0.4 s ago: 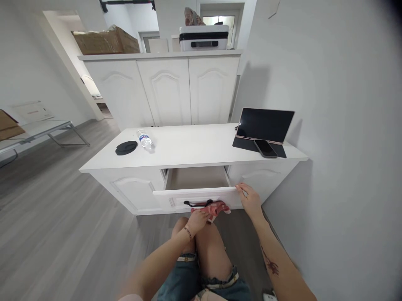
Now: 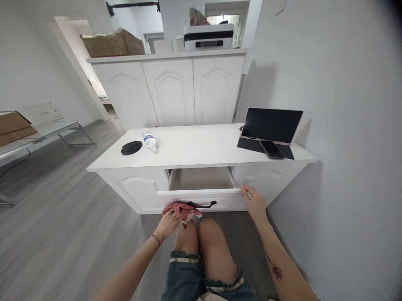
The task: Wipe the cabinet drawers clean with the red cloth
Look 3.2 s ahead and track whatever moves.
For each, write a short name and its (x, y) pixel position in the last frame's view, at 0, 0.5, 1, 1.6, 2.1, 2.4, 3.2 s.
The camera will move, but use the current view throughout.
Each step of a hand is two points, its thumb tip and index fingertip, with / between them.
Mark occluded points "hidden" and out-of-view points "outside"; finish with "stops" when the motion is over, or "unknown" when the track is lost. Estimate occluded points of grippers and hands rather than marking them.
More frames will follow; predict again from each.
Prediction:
red patterned cloth: (182, 211) (178, 200) (211, 198) (188, 198) (149, 208) (145, 253) (151, 256)
white drawer with black handle: (201, 198) (200, 198) (201, 197) (204, 199) (203, 199) (203, 200) (200, 180)
left hand: (178, 219)/(186, 214) (178, 212)/(185, 204) (213, 213)/(220, 201) (189, 213)/(197, 201) (153, 219)/(153, 207) (138, 253)/(139, 243) (140, 261)/(144, 254)
right hand: (242, 188)/(239, 188) (242, 189)/(240, 188) (242, 189)/(239, 188) (242, 190)/(240, 188) (220, 206)/(222, 197) (201, 215)/(200, 206) (198, 185)/(198, 185)

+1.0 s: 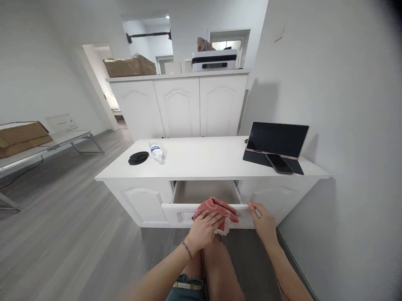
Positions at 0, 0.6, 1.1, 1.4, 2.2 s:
red patterned cloth: (217, 213) (192, 212) (153, 222) (145, 274) (151, 277)
white drawer with black handle: (206, 212) (210, 215) (208, 215) (208, 215) (205, 193)
left hand: (219, 231)/(227, 218) (194, 229)/(202, 217) (156, 234)/(157, 220) (137, 273)/(139, 261) (139, 283)/(143, 275)
right hand: (250, 205)/(247, 205) (250, 207)/(247, 204) (227, 224)/(228, 213) (206, 232)/(205, 222) (204, 198)/(203, 199)

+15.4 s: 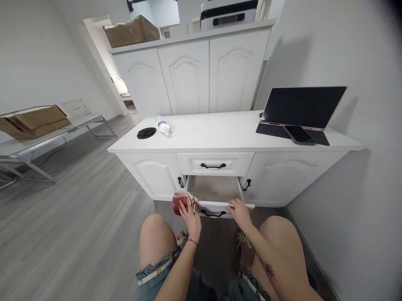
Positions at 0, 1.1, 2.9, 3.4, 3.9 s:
red patterned cloth: (184, 203) (188, 202) (215, 200) (236, 202) (224, 199)
left hand: (195, 206)/(188, 198) (199, 206)/(191, 198) (223, 205)/(220, 194) (240, 214)/(240, 202) (225, 208)/(230, 196)
right hand: (228, 205)/(227, 204) (218, 228)/(213, 213) unknown

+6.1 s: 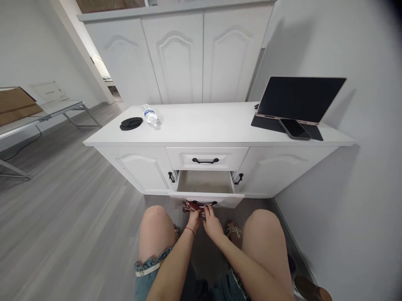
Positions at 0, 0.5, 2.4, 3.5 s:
red patterned cloth: (192, 207) (202, 207) (232, 203) (205, 197)
left hand: (203, 208)/(196, 205) (210, 208)/(207, 204) (204, 202)/(201, 206) (196, 209)/(197, 196)
right hand: (206, 221)/(204, 206) (212, 215)/(211, 205) (226, 201)/(231, 199) (194, 205)/(200, 195)

